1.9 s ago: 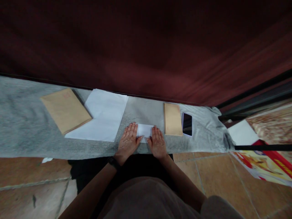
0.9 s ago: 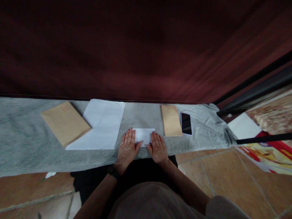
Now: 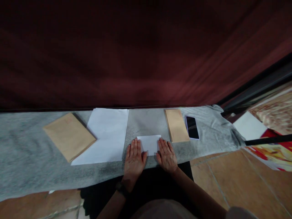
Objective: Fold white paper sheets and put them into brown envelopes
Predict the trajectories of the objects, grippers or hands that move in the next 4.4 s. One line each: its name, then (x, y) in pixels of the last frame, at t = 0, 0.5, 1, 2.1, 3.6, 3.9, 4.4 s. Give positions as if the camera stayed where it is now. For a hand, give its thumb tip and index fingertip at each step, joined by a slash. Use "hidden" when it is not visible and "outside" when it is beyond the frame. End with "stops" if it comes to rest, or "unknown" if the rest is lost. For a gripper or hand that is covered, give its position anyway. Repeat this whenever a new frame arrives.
folded white paper sheet: (149, 145) (149, 145) (150, 145) (149, 145) (147, 137) (150, 140) (150, 141)
left hand: (145, 153)/(140, 141) (145, 153)/(140, 141) (146, 153)/(140, 141) (145, 153)/(140, 142) (148, 145)/(148, 134) (146, 147)/(148, 136) (146, 149)/(142, 138)
right hand: (157, 153)/(158, 141) (157, 153)/(158, 141) (157, 153)/(159, 142) (156, 148)/(156, 140) (150, 137)/(147, 133) (150, 147)/(149, 138) (157, 144)/(159, 135)

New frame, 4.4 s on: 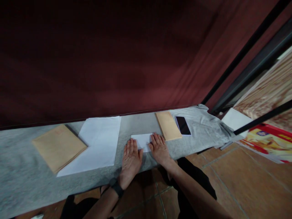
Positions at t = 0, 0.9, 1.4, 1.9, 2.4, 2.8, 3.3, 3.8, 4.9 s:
folded white paper sheet: (143, 143) (142, 140) (143, 141) (142, 141) (143, 142) (143, 141) (143, 143) (143, 141) (142, 136)
left hand: (140, 151)/(135, 141) (142, 148)/(141, 138) (141, 147)/(136, 138) (141, 147)/(138, 138) (140, 146)/(136, 137) (149, 154)/(146, 142) (149, 156)/(147, 144) (146, 155)/(145, 145) (135, 136)/(134, 137)
right hand: (150, 144)/(152, 136) (142, 138)/(140, 133) (147, 145)/(149, 135) (145, 144)/(145, 136) (147, 142)/(149, 133) (149, 142)/(150, 134) (149, 147)/(148, 138) (148, 151)/(147, 140) (153, 132)/(151, 134)

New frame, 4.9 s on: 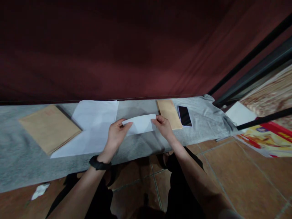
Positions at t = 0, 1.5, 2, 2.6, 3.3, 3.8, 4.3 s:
left hand: (132, 123)/(131, 124) (139, 135)/(133, 124) (136, 135)/(134, 125) (136, 134)/(132, 124) (139, 136)/(140, 126) (139, 135)/(135, 124) (137, 135)/(135, 124)
right hand: (152, 120)/(150, 123) (146, 130)/(148, 122) (140, 134)/(139, 125) (145, 131)/(146, 122) (140, 131)/(141, 122) (143, 132)/(145, 123) (147, 130)/(149, 122)

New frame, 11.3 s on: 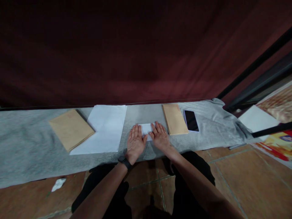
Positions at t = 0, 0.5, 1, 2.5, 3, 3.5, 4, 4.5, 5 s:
brown envelope: (72, 129) (72, 129) (72, 129) (66, 128) (81, 126) (96, 124) (109, 123) stops
left hand: (146, 135)/(140, 127) (145, 135)/(140, 127) (147, 139)/(147, 130) (75, 138)/(56, 139) unknown
right hand: (151, 133)/(152, 124) (150, 135)/(150, 126) (151, 136)/(150, 128) (148, 138)/(148, 129) (148, 138)/(148, 129) (148, 138)/(148, 129) (153, 139)/(149, 129) (156, 134)/(157, 125) (151, 135)/(152, 126)

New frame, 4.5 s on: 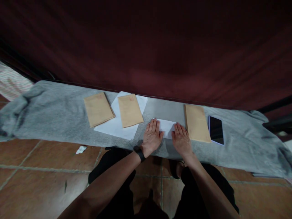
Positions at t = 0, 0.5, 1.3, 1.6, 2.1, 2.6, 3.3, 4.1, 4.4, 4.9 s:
folded white paper sheet: (167, 129) (164, 128) (168, 128) (168, 128) (168, 128) (172, 115) (166, 120) (167, 125) stops
brown envelope: (130, 110) (130, 110) (130, 110) (130, 110) (130, 110) (130, 110) (130, 110) (132, 112) (143, 117) (149, 117)
right hand: (173, 133)/(175, 124) (167, 132)/(170, 123) (175, 126)/(173, 120) (176, 126)/(175, 121) (175, 125)/(175, 122) (180, 120)/(178, 120) (175, 129)/(170, 126) (175, 125)/(176, 118) (163, 127)/(159, 126) (168, 127)/(165, 126)

